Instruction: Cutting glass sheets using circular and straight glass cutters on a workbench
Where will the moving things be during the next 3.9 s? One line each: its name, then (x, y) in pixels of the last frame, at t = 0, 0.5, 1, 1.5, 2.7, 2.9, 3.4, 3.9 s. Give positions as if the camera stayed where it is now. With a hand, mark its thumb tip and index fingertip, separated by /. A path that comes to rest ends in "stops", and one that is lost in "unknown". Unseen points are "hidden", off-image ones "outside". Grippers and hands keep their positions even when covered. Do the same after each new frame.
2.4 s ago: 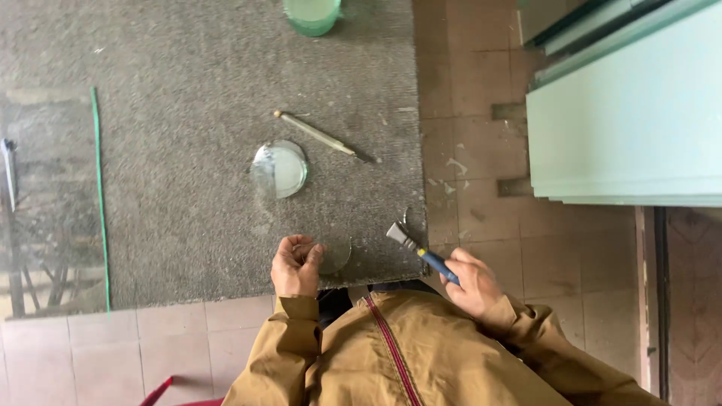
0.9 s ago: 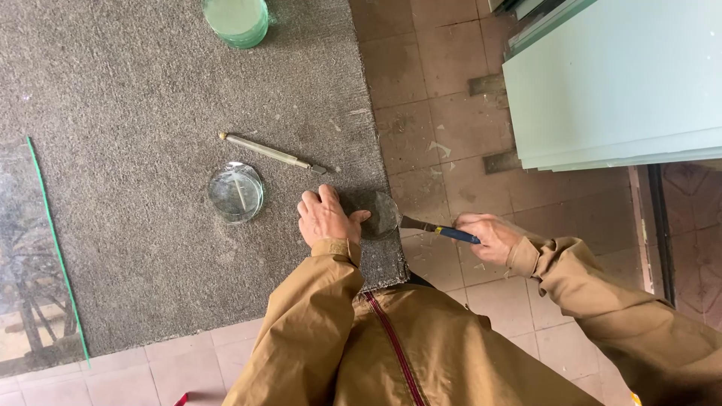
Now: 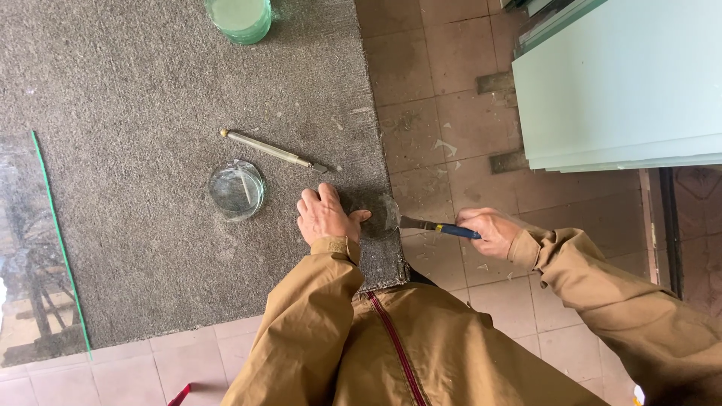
blue-handled pliers: (432, 227) (452, 206) (346, 100) (318, 108) stops
clear glass disc: (377, 213) (369, 216) (299, 212) (232, 208) hidden hidden hidden hidden
short stack of glass discs: (237, 189) (237, 189) (237, 189) (237, 189) (231, 187) (223, 186) (215, 8) (234, 7)
left hand: (367, 217)/(333, 201) (374, 227)/(340, 204) (352, 233)/(335, 220) (221, 221)/(212, 221) (224, 205)/(222, 199) (211, 207)/(210, 198) (193, 213)/(192, 202) (179, 226)/(180, 216)
right hand: (471, 235)/(467, 237) (469, 234)/(467, 219) (369, 129)/(367, 117) (284, 226)/(270, 197) (205, 218)/(202, 170) (191, 220)/(196, 169) (191, 54)/outside (190, 163)/(165, 110)

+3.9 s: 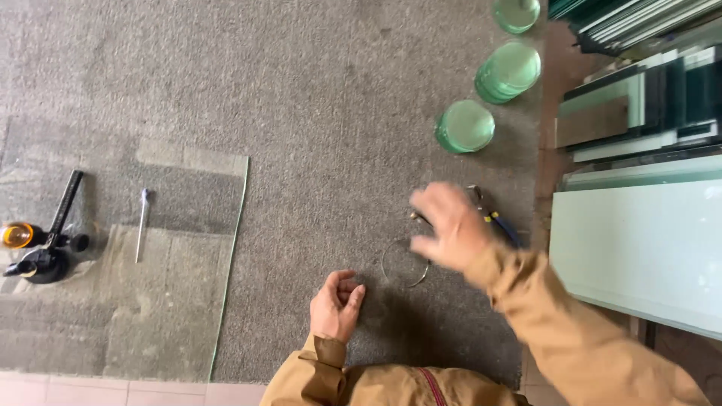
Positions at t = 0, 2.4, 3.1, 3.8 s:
black circle glass cutter with amber knob: (47, 245) (47, 245) (61, 238) (119, 262)
thin oil swab with blue tip: (142, 224) (142, 224) (133, 212) (94, 226)
left hand: (361, 286)/(355, 274) outside/(57, 398) (59, 272)/(21, 241) (89, 285)/(98, 255)
right hand: (413, 243)/(416, 196) (316, 338)/(316, 323) (133, 238)/(142, 239) (166, 218)/(170, 216)

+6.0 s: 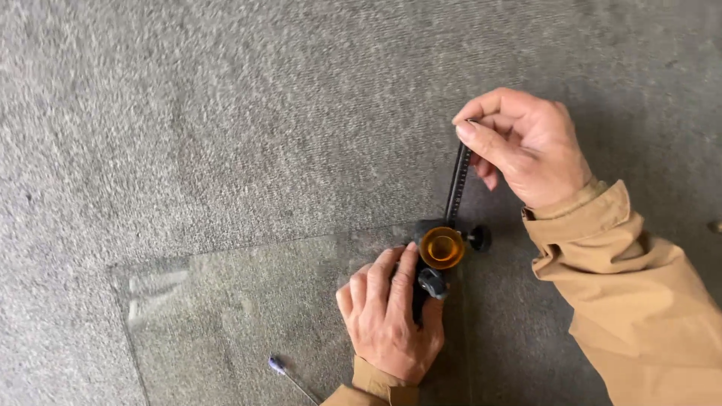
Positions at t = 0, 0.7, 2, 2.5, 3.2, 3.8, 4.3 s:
black circle glass cutter with amber knob: (440, 254) (437, 243) outside outside outside (403, 334) (416, 311)
right hand: (460, 126)/(460, 132) (448, 130)/(453, 120) outside unknown

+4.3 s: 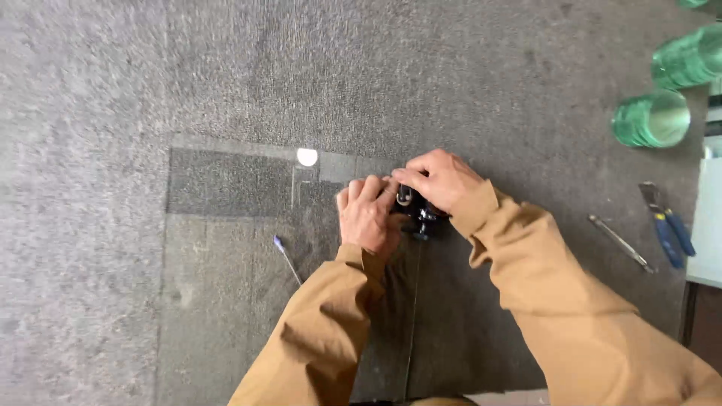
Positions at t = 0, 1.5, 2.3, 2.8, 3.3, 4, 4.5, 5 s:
thin oil swab with blue tip: (288, 258) (384, 229) (224, 241) (472, 349) outside hidden hidden (703, 307)
left hand: (401, 221)/(397, 183) (274, 401)/outside outside outside outside (529, 342)/(560, 290) (633, 341)/(627, 309) (540, 362)/(548, 343)
right hand: (399, 173)/(411, 190) (386, 253)/(384, 254) (234, 268)/(235, 275) (470, 389)/(469, 374) outside (627, 328)/(619, 325) (591, 304)/(590, 310) (695, 336)/(685, 325)

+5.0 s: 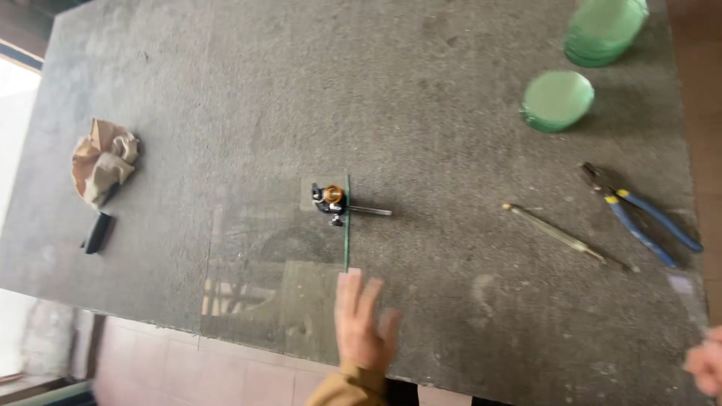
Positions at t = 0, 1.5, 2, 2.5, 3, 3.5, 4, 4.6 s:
thin oil swab with blue tip: (688, 299) (323, 188) (331, 219) (354, 222) (468, 211) (449, 217) stops
left hand: (393, 310)/(378, 283) (282, 227)/(256, 211) (280, 225)/(254, 210) (278, 226)/(254, 210) (277, 225)/(254, 210) (296, 203)/(276, 185) (294, 203)/(276, 185) (271, 209)/(250, 192)
right hand: (681, 339)/(672, 325) (323, 170)/(325, 176) (331, 235)/(336, 238) (351, 228)/(352, 234) (467, 233)/(468, 234) (394, 212)/(392, 209) (362, 194)/(365, 197) (350, 228)/(356, 235)

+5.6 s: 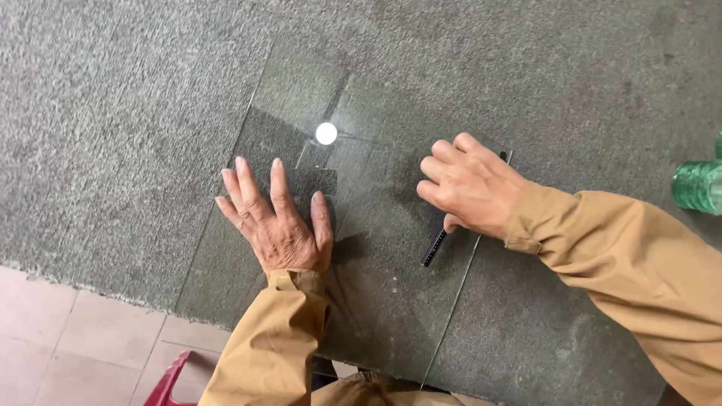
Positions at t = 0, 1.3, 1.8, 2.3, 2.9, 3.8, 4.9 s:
black circle glass cutter with amber knob: (440, 231) (501, 176) (492, 186) (478, 190) (480, 190) (461, 194) (437, 268)
pen-style glass cutter with brass end: (646, 294) (646, 294) (646, 294) (646, 294) (646, 294) (646, 294) (516, 211)
left hand: (316, 193)/(276, 159) (334, 190)/(287, 157) (340, 195)/(297, 163) (369, 204)/(324, 171) (479, 202)/(492, 150) (461, 203)/(486, 156) (449, 288)/(443, 260)
right hand: (453, 233)/(442, 192) (528, 176)/(575, 152) (519, 197)/(562, 186) (510, 210)/(548, 203) (521, 168)/(527, 142) (608, 218)/(616, 211) (519, 219)/(528, 217)

